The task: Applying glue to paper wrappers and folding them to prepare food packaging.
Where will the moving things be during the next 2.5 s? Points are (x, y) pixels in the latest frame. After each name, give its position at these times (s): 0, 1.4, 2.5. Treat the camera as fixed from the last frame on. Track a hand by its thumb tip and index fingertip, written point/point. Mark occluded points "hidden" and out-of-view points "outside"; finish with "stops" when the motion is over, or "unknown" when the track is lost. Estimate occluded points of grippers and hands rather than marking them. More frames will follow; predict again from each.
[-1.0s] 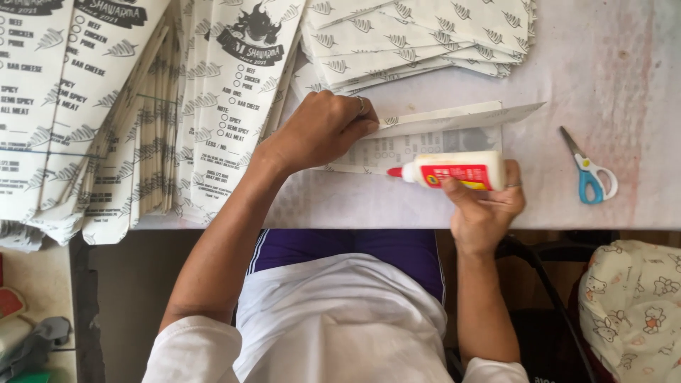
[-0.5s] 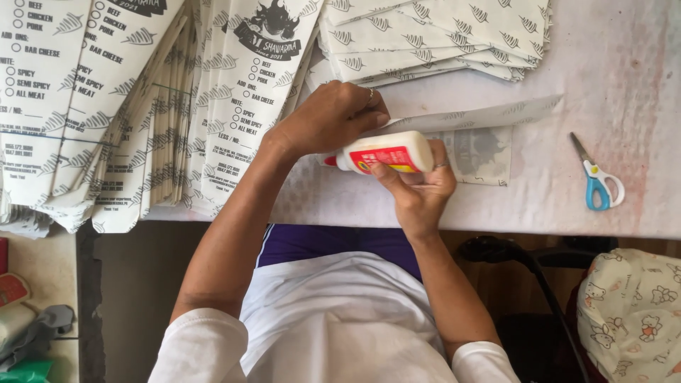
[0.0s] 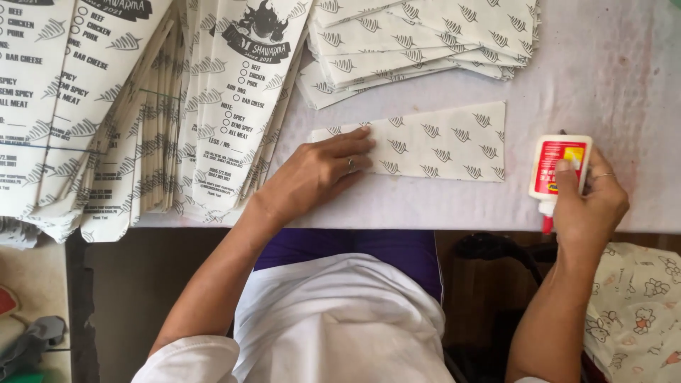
left hand: (363, 169)/(368, 162) (376, 189)/(383, 169) (307, 163)/(296, 122)
right hand: (565, 164)/(574, 143) (443, 169)/(453, 163) (434, 191)/(498, 99)

